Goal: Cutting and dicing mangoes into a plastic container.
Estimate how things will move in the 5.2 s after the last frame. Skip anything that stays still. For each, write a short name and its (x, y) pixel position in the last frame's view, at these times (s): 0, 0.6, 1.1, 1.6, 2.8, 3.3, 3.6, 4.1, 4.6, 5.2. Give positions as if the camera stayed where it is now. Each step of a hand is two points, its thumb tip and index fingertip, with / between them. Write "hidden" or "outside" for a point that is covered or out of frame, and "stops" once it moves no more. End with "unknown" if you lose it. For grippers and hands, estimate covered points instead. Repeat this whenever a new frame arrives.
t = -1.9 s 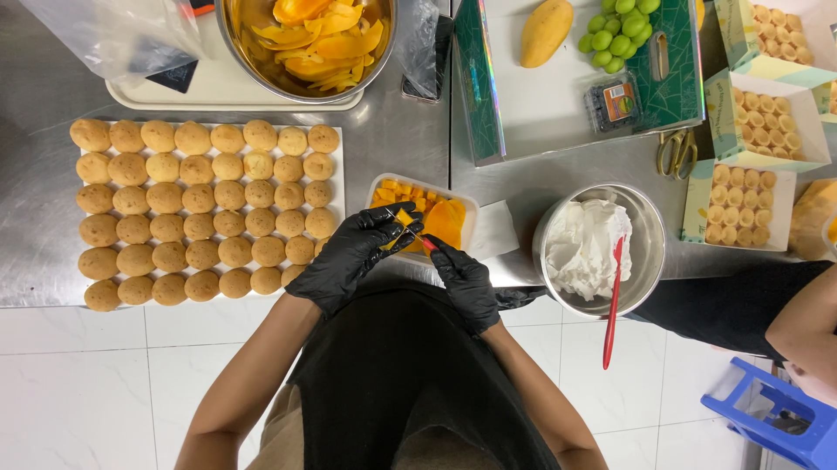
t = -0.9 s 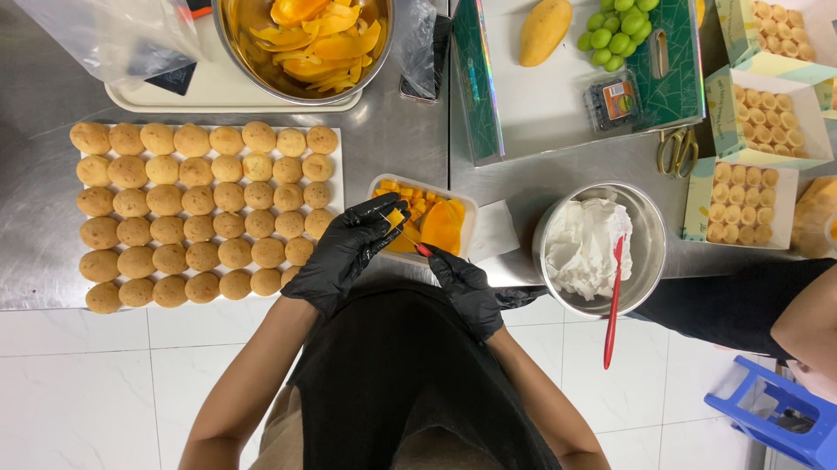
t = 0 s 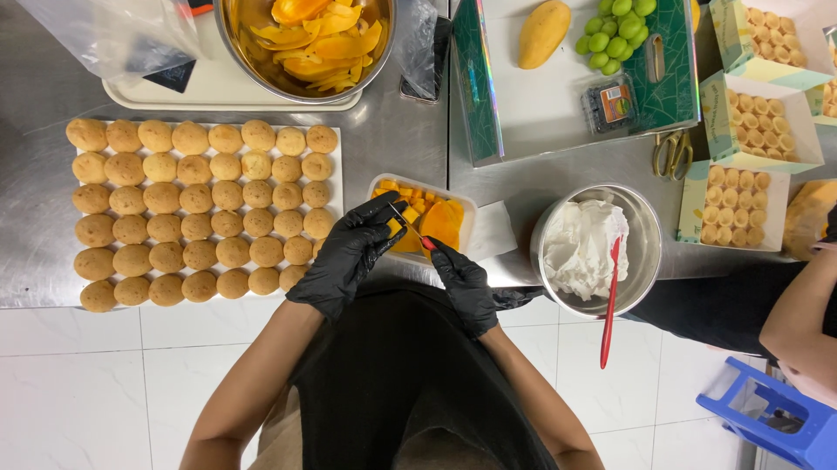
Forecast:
red-handled paring knife: (422, 239) (424, 245) (427, 242) (449, 239) (458, 240) (457, 242) (462, 242) (452, 249) (439, 244) (433, 239)
long mango strip: hidden hidden hidden hidden hidden hidden (425, 215) (412, 232) (401, 237) (402, 236)
left hand: (385, 230)/(393, 197) (389, 220)/(394, 191) (402, 228)/(408, 202) (413, 217)/(422, 198) (411, 225)/(416, 212) (411, 225)/(408, 223) (426, 233)/(430, 211) (421, 215)/(433, 211) (410, 222)/(420, 227) (408, 233)/(416, 229)
right hand: (433, 259)/(431, 242) (435, 265)/(433, 250) (435, 258)/(434, 239) (462, 261)/(456, 253) (470, 264)/(464, 256) (469, 263)/(461, 257) (475, 266)/(469, 258) (464, 269)/(460, 255) (453, 265)/(452, 252) (442, 257)/(440, 240)

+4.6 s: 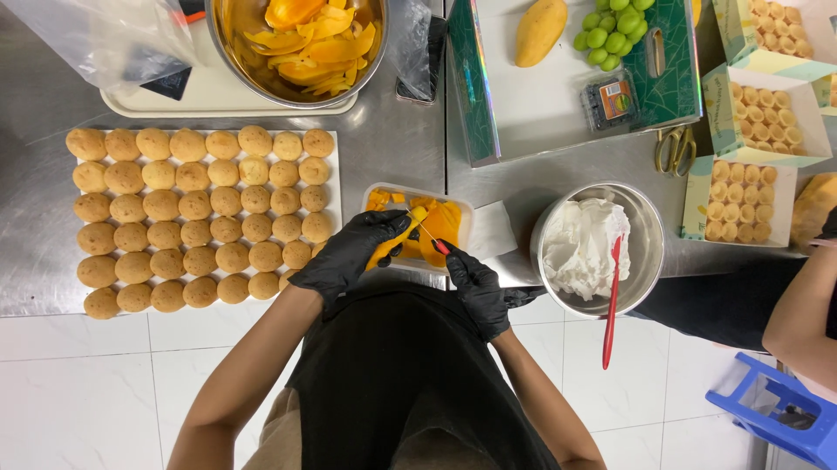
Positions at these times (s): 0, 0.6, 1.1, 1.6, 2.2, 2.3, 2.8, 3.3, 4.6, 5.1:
red-handled paring knife: (437, 243) (429, 238) (427, 245) (424, 240) (423, 244) (420, 239) (419, 239) (421, 245) (414, 239) (422, 250)
long mango strip: (396, 236) (397, 235) (392, 239) (393, 244) (384, 243) (387, 243) (390, 244) (380, 240) (381, 247) (386, 238)
left hand: (405, 221)/(416, 226) (403, 232)/(412, 229) (400, 224)/(408, 226) (402, 230)/(409, 234) (389, 227)/(397, 228) (394, 228)/(402, 231) (394, 229)/(404, 233) (385, 221)/(396, 218) (390, 226)/(396, 240) (388, 230)/(397, 212)
right hand: (450, 263)/(450, 251) (438, 256)/(436, 239) (440, 263)/(436, 250) (436, 259)/(435, 243) (433, 263)/(430, 243) (431, 259)/(429, 241) (430, 258)/(431, 241) (437, 264)/(435, 252) (424, 257)/(424, 238) (438, 269)/(436, 258)

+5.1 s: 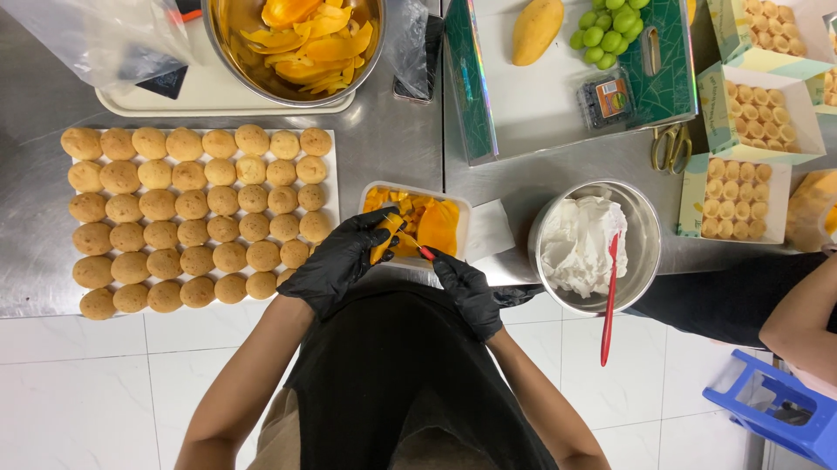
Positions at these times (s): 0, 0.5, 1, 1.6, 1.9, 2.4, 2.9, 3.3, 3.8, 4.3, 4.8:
right hand: (437, 268)/(435, 257) (434, 264)/(436, 253) (433, 263)/(432, 243) (437, 260)/(434, 249) (432, 270)/(426, 254) (428, 262)/(427, 241) (430, 262)/(430, 238) (430, 260)/(432, 233) (427, 270)/(422, 255) (426, 269)/(426, 258) (425, 263)/(424, 240)

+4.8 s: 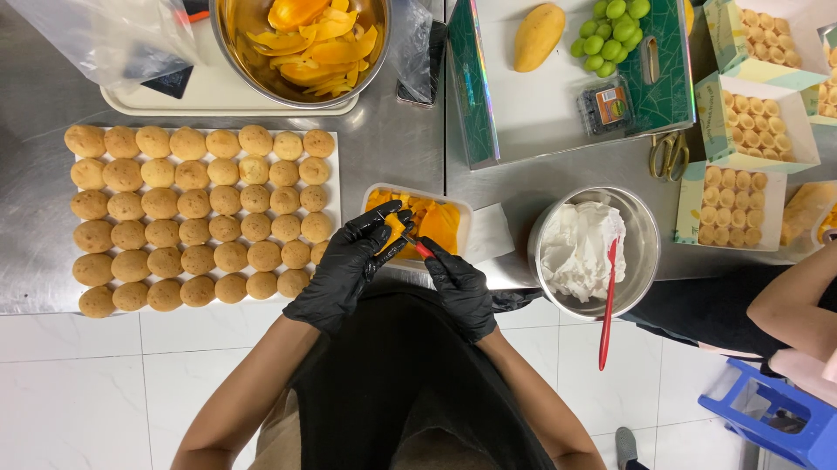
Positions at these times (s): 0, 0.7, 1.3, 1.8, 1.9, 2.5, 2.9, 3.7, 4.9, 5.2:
red-handled paring knife: (417, 245) (416, 244) (410, 248) (421, 242) (418, 245) (418, 248) (421, 250) (416, 247) (452, 246) (455, 242)
left hand: (387, 231)/(396, 210) (372, 232)/(382, 212) (383, 225)/(400, 207) (383, 232)/(388, 206) (378, 229)/(382, 200) (388, 227)/(396, 203) (383, 220)/(399, 207) (384, 231)/(391, 216) (402, 266)/(420, 247) (408, 254)/(418, 240)
right hand: (427, 264)/(427, 241) (433, 267)/(431, 252) (425, 267)/(426, 255) (432, 261)/(430, 242) (435, 269)/(430, 256) (430, 270)/(431, 247) (432, 269)/(433, 244) (428, 263)/(429, 237) (462, 266)/(460, 255) (465, 266)/(463, 255)

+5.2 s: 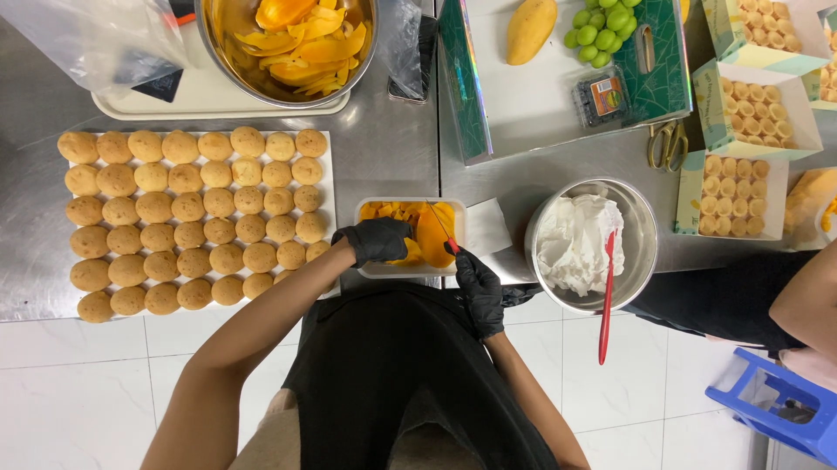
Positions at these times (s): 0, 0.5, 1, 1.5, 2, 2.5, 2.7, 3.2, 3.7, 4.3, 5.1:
red-handled paring knife: (450, 240) (450, 237) (452, 223) (456, 188) (431, 237) (432, 231) (414, 234) (420, 244) (423, 261) (422, 252) (415, 223)
clear plastic container: (411, 236) (411, 236) (404, 229) (397, 202) stops
large peeled mango half: (434, 236) (434, 236) (427, 227) (428, 187) (387, 198) (373, 207) (373, 214) (371, 212) (376, 206) (385, 217) (382, 228)
left hand: (403, 253)/(413, 239) (423, 253)/(418, 237) (419, 227)/(422, 210) (431, 196)/(435, 186) (386, 185)/(383, 176) (362, 191)/(361, 182) (356, 190)/(367, 183) (349, 189)/(366, 186) (356, 175)/(370, 175) (368, 181)/(379, 181) (373, 189)/(389, 191)
right hand: (460, 264)/(458, 253) (458, 259)/(452, 249) (456, 241)/(443, 235) (457, 208)/(445, 207) (441, 263)/(440, 248) (441, 253)/(439, 241) (423, 254)/(420, 237) (437, 265)/(427, 250) (438, 283)/(433, 267) (432, 273)/(432, 256) (419, 239)/(419, 222)

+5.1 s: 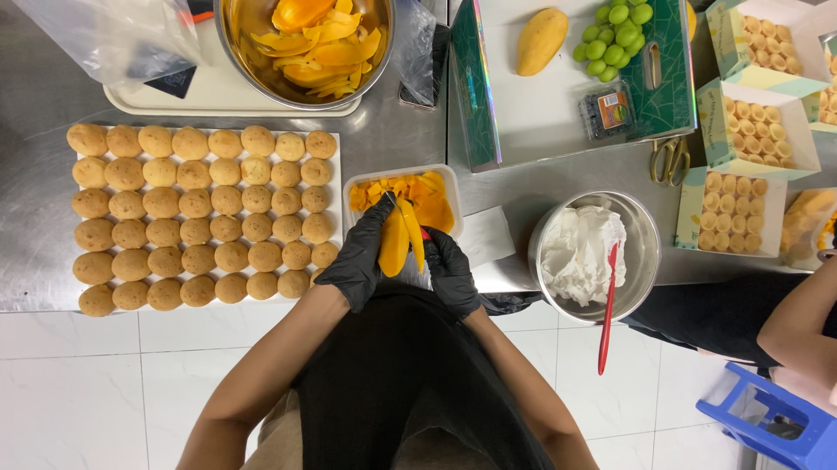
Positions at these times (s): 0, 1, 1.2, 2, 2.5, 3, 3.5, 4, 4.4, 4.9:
red-handled paring knife: (422, 232) (426, 248) (423, 267) (426, 253) (428, 241) (428, 240) (427, 238) (427, 236) (431, 260) (434, 265)
large peeled mango half: (398, 238) (388, 209) (386, 200) (398, 211) (406, 225) (411, 225) (409, 236) (401, 225) (397, 210) (402, 212)
left hand: (385, 197)/(399, 200) (369, 175)/(387, 166) (362, 164)/(375, 154) (377, 169)/(394, 164) (389, 184)/(403, 182) (389, 185)/(408, 187) (392, 197)/(409, 195) (382, 190)/(397, 194) (373, 171)/(397, 173) (375, 175)/(398, 176)
right hand: (426, 248)/(426, 231) (437, 273)/(430, 256) (441, 298)/(437, 274) (434, 274)/(428, 256) (432, 259)/(435, 239) (442, 258)/(435, 231) (429, 254)/(421, 227) (441, 251)/(431, 260) (442, 290)/(439, 273) (445, 294)/(439, 276)

